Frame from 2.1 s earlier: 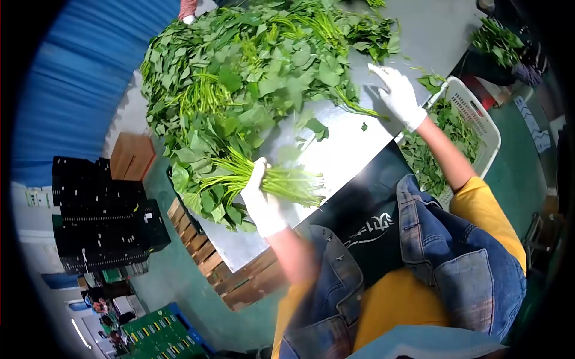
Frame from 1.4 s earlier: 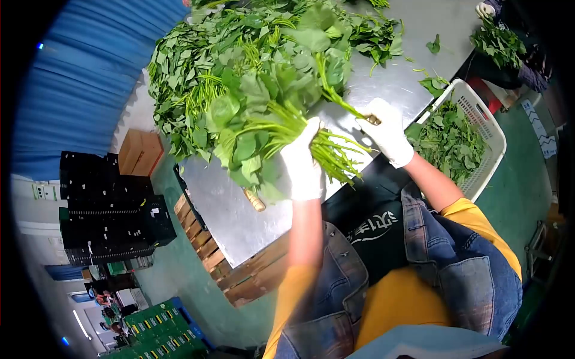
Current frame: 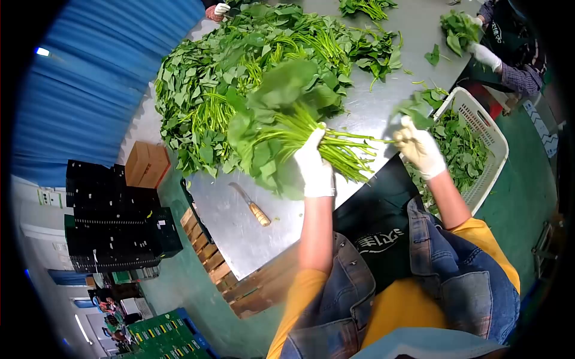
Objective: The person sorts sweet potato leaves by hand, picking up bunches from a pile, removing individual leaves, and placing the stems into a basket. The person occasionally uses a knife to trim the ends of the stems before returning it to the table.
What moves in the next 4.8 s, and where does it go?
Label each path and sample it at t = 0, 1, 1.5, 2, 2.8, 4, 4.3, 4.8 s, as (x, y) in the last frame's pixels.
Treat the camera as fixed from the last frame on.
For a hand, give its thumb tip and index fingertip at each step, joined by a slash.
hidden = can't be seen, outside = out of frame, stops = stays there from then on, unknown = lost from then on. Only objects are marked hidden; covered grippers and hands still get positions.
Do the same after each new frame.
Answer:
bunch of sweet potato leaves: (296, 135) (317, 130) (295, 137) (302, 140) (269, 56) (240, 288) (252, 272) (376, 183)
curved knife with wooden handle: (252, 206) (252, 206) (252, 206) (252, 206) (252, 206) (249, 198) (330, 173) (480, 163)
left hand: (329, 135)/(323, 130) (341, 140)/(342, 132) (315, 135)/(315, 128) (346, 145)/(342, 135) (331, 171)/(320, 144) (227, 284)/(221, 281) (237, 262)/(230, 259) (380, 161)/(380, 148)
right hand: (403, 135)/(398, 126) (359, 141)/(357, 143) (389, 171)/(385, 153) (359, 175)/(362, 118) (318, 92)/(318, 69) (258, 209)/(254, 188) (338, 177)/(334, 179) (477, 166)/(470, 159)

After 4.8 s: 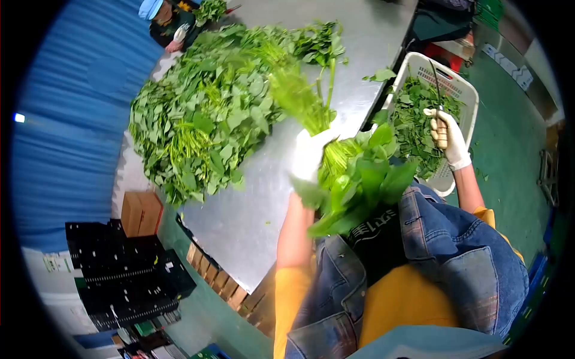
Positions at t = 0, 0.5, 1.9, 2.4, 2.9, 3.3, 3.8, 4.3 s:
bunch of sweet potato leaves: (340, 157) (396, 138) (299, 83) (322, 93) (345, 108) (333, 78) (327, 28) (311, 2)
curved knife with wooden handle: (440, 108) (414, 105) hidden (282, 158) stops
left hand: (336, 135)/(334, 125) (394, 123)/(390, 121) (265, 63)/(259, 65) (300, 77)/(293, 74) (337, 91)/(318, 69) (374, 76)/(382, 50) (376, 101)/(370, 74) (361, 115)/(353, 96)
right hand: (439, 112)/(430, 109) (419, 115)/(424, 111) (318, 148)/(313, 150) (348, 76)/(335, 64) (398, 52)/(395, 38) (378, 103)/(365, 83) (353, 49)/(345, 33) (321, 11)/outside

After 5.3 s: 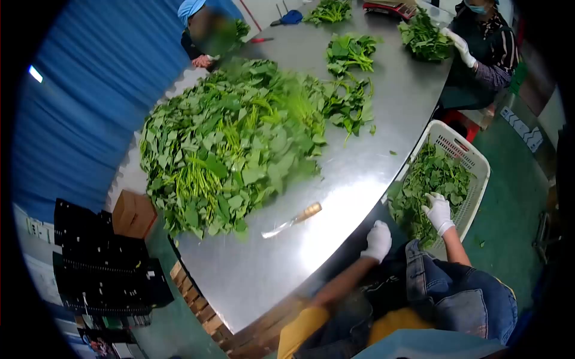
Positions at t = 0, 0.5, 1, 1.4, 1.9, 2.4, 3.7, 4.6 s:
bunch of sweet potato leaves: (301, 103) (301, 103) (277, 101) (281, 89) (287, 99) (298, 164) hidden (301, 170)
leafy sweet potato stem: hidden hidden hidden hidden hidden hidden (292, 156) (272, 190)
left hand: (387, 229)/(386, 224) (330, 206)/(324, 191) (299, 250)/(295, 240) (305, 256)/(303, 247) (304, 258)/(302, 248) (299, 257)/(297, 246) (326, 192)/(322, 183) (287, 194)/(290, 196)
right hand: (423, 208)/(427, 194) (380, 191)/(377, 182) (297, 114)/(310, 87) (310, 91)/(311, 87) (328, 133)/(330, 107) (339, 191)/(342, 166) (338, 205)/(333, 197) (455, 170)/(439, 161)

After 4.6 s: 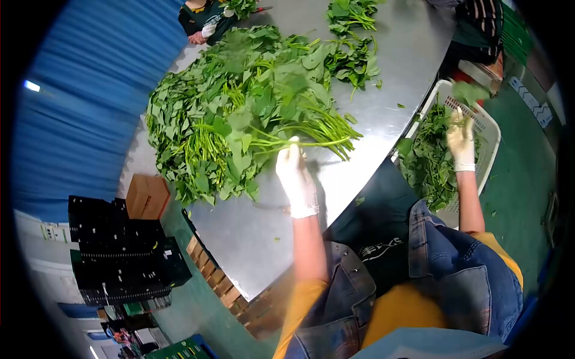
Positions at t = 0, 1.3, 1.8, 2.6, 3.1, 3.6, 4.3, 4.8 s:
leafy sweet potato stem: (279, 142) (286, 129) (277, 141) hidden hidden hidden hidden hidden
leafy sweet potato stem: hidden (336, 81) (364, 44) (308, 110) (309, 125) (304, 133) (278, 159) (283, 137)
left hand: (295, 145)/(298, 147) (326, 121)/(327, 116) (336, 125)/(328, 116) (352, 117)/(347, 110) (348, 115)/(345, 113) (349, 132)/(348, 131) (325, 155)/(313, 143) (325, 122)/(322, 111)
right hand: (466, 124)/(449, 115) (383, 90)/(373, 87) (386, 104)/(378, 99) (367, 147)/(357, 132) (423, 113)/(415, 109) (446, 148)/(445, 143) (358, 125)/(356, 109) (379, 102)/(383, 106)

